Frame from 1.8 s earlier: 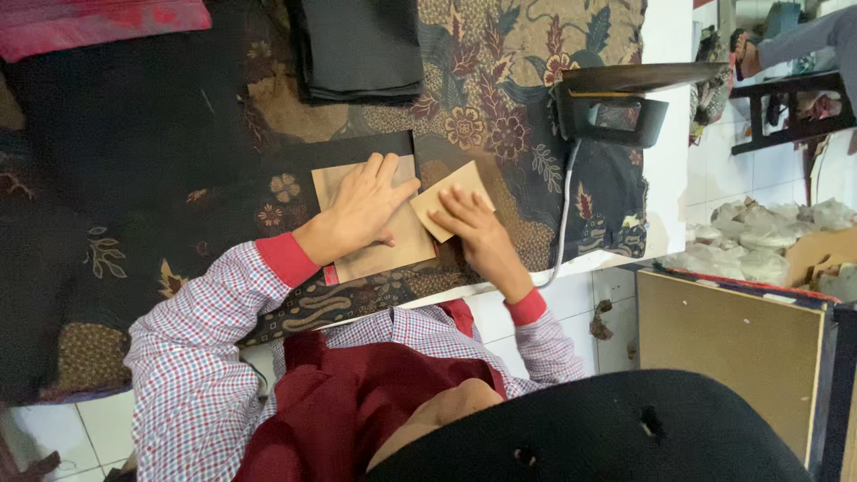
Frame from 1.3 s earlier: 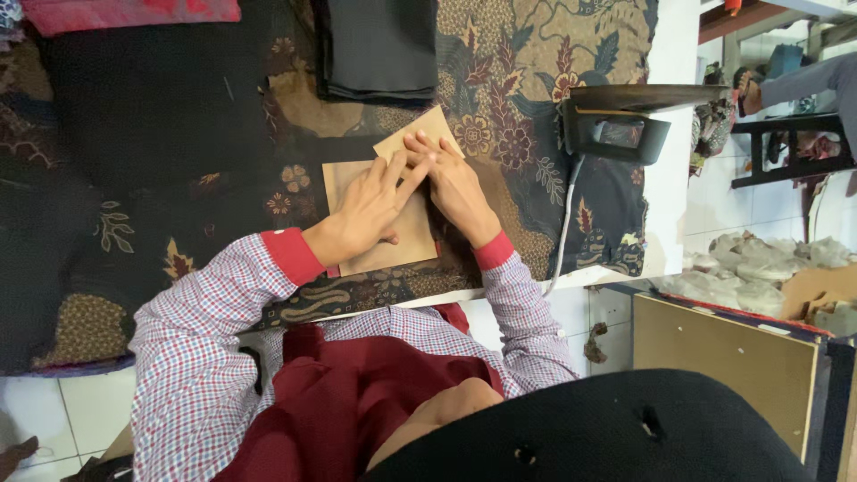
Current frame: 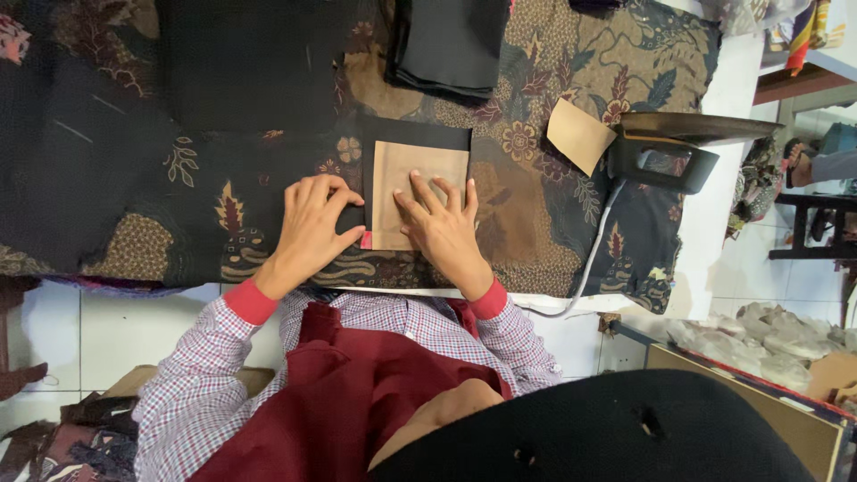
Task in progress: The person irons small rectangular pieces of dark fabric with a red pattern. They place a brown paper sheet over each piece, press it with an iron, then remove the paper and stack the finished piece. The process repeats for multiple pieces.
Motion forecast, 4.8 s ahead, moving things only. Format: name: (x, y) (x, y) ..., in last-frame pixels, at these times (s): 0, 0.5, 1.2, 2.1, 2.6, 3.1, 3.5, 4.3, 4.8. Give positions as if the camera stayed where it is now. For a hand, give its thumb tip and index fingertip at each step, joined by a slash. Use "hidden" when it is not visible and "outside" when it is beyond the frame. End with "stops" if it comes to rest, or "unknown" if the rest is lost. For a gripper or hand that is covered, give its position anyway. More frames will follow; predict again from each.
electric iron: (672, 149) (672, 149) (672, 149) (435, 268) (417, 257) (415, 239) (415, 217) (412, 173) (525, 178)
black fabric piece with red trim: (418, 135) (421, 135) (428, 133) (426, 123) (429, 123) (443, 124) (446, 127) (425, 126) (425, 126)
left hand: (362, 232)/(358, 202) (374, 238)/(374, 205) (380, 240)/(386, 199) (384, 225)/(395, 186) (385, 191)/(396, 185) (397, 139)/(402, 140) (397, 142)/(401, 130) (369, 134)/(379, 125) (383, 218)/(387, 195)
right hand: (406, 229)/(398, 193) (407, 229)/(397, 193) (637, 184)/(686, 196) (436, 285)/(463, 265) (409, 265)/(439, 253) (409, 230)/(437, 229) (408, 202)/(436, 202) (407, 150)/(437, 150) (554, 188)/(568, 176)

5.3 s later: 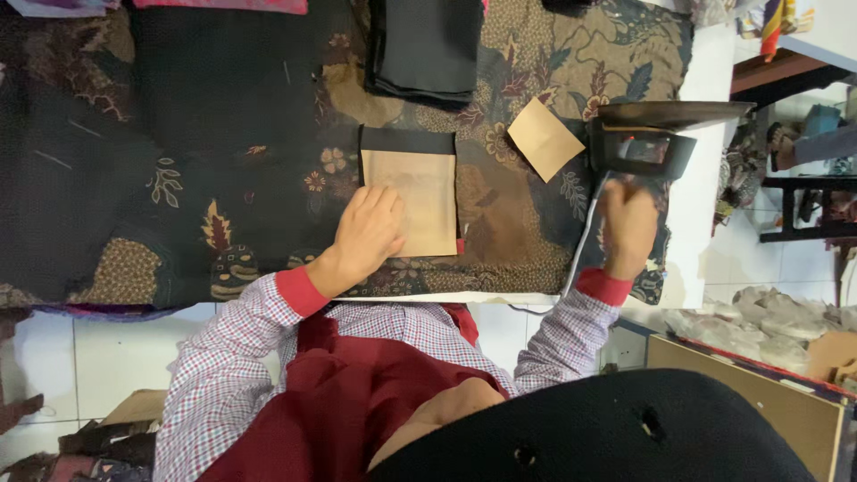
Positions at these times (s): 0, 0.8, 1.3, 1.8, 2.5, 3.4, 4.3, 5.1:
small brown paper: (545, 139) (351, 197) (371, 168) (373, 134) (570, 108) stops
black fabric piece with red trim: (408, 141) (408, 141) (408, 141) (408, 141) (449, 125) (467, 109) (457, 129) (430, 146)
left hand: (400, 239)/(396, 214) (422, 249)/(420, 242) (425, 240)/(424, 225) (422, 220)/(424, 210) (452, 188)/(463, 179) (453, 195)/(461, 182) (447, 199)/(458, 176) (448, 209)/(461, 188)
right hand: (610, 186)/(618, 193) (380, 225)/(346, 224) (385, 197)/(359, 185) (400, 156)/(372, 132) (466, 164)/(472, 160) (475, 154)/(478, 145) (471, 179)/(475, 159) (639, 143)/(659, 141)

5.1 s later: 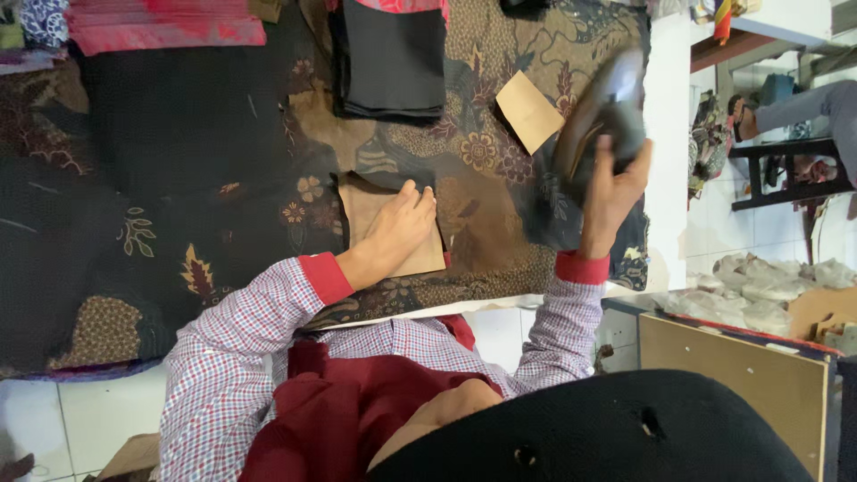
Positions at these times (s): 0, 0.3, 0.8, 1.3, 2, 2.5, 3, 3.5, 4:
electric iron: (603, 123) (477, 200) (474, 195) (485, 198) stops
black fabric piece with red trim: (382, 183) (378, 184) (371, 190) (334, 180) (324, 183) (324, 189) (338, 188) (363, 185) (366, 184)
left hand: (420, 222)/(430, 199) (420, 221)/(427, 201) (327, 180)/(330, 170) (343, 203)/(333, 184) (343, 203)/(343, 183) (346, 203)/(343, 189) (346, 201)/(344, 183) (347, 204)/(345, 187) (349, 207)/(344, 194)
right hand: (601, 136)/(621, 130) (459, 190)/(493, 183) (453, 187)/(495, 152) (362, 176)/(358, 161) (352, 164)/(357, 161) (350, 185)/(346, 174) (375, 212)/(355, 190) (393, 284)/(381, 238) (401, 251)/(403, 211)

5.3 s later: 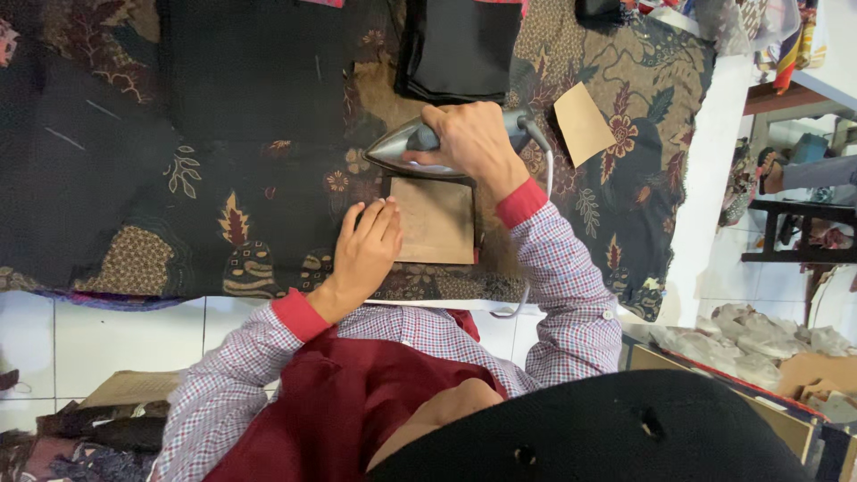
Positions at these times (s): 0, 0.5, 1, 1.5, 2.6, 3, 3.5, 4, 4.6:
electric iron: (439, 147) (433, 155) (444, 185) (643, 173) (663, 195) stops
small brown paper: (584, 125) (584, 125) (584, 125) (584, 125) (584, 125) (528, 109) (445, 171) (428, 155) (542, 178)
left hand: (398, 233)/(395, 208) (400, 243)/(403, 225) (377, 249)/(365, 241) (398, 225)/(399, 201) (398, 171)/(402, 154) (402, 195)/(394, 188) (414, 257)/(402, 234) (416, 266)/(410, 243) (411, 249)/(417, 236)
right hand: (405, 157)/(441, 127) (400, 190)/(426, 155) (409, 224)/(426, 191) (650, 174)/(655, 173) (570, 197)/(582, 191) (540, 135)/(534, 122) (435, 197)/(426, 160) (428, 181)/(412, 144) (527, 212)/(542, 170)

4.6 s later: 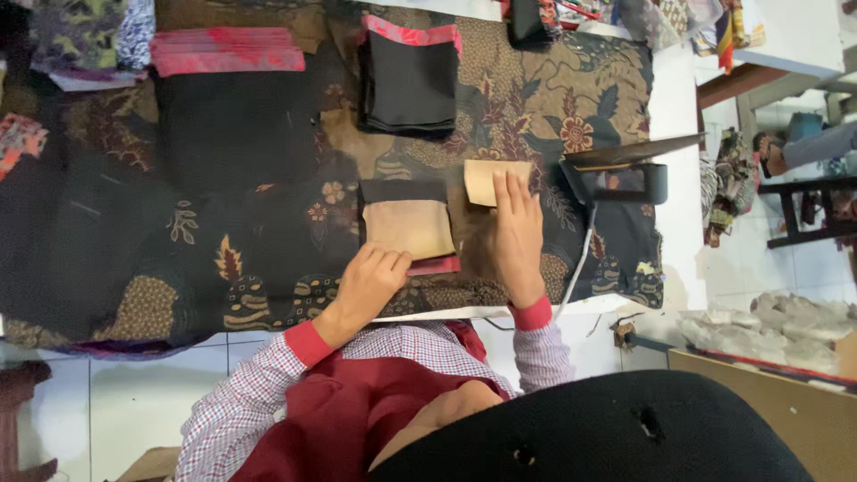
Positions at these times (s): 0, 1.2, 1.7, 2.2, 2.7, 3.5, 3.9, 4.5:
large brown paper sheet: (408, 230) (307, 232) (299, 234) (344, 236) stops
black fabric piece with red trim: (406, 194) (401, 237) (395, 239) (406, 234) (437, 101) (442, 41) (420, 55) (420, 76)
left hand: (402, 274)/(404, 261) (358, 290)/(360, 278) (345, 291)/(353, 278) (379, 264)/(385, 252) (401, 86)/(373, 48) (393, 1)/outside outside (385, 16)/(376, 23)
right hand: (501, 220)/(502, 178) (453, 280)/(446, 264) (427, 301)/(430, 269) (459, 266)/(453, 259) (510, 97)/(520, 74) (519, 18)/(516, 10) (484, 16)/(483, 11) (467, 36)/(482, 27)

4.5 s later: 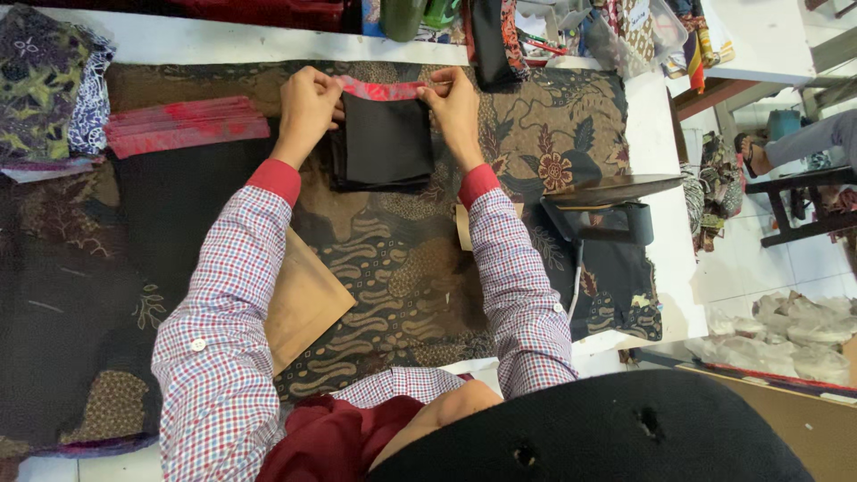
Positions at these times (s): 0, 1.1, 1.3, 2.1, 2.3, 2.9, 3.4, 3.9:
stack of black fabric pieces with red trim: (383, 138) (385, 134) (385, 137) (381, 137) (375, 137) (386, 328) (391, 355) (400, 359)
left hand: (343, 81)/(336, 88) (358, 113)/(319, 90) (354, 107)/(324, 101) (345, 103)/(331, 103) (337, 98)/(335, 88) (339, 316)/(350, 300) (346, 370)/(365, 348) (347, 365)/(343, 337)
right hand: (423, 88)/(437, 78) (403, 122)/(438, 104) (404, 113)/(435, 116) (399, 107)/(416, 107) (404, 106)/(409, 99) (441, 316)/(438, 297) (436, 364)/(427, 342) (446, 362)/(437, 339)

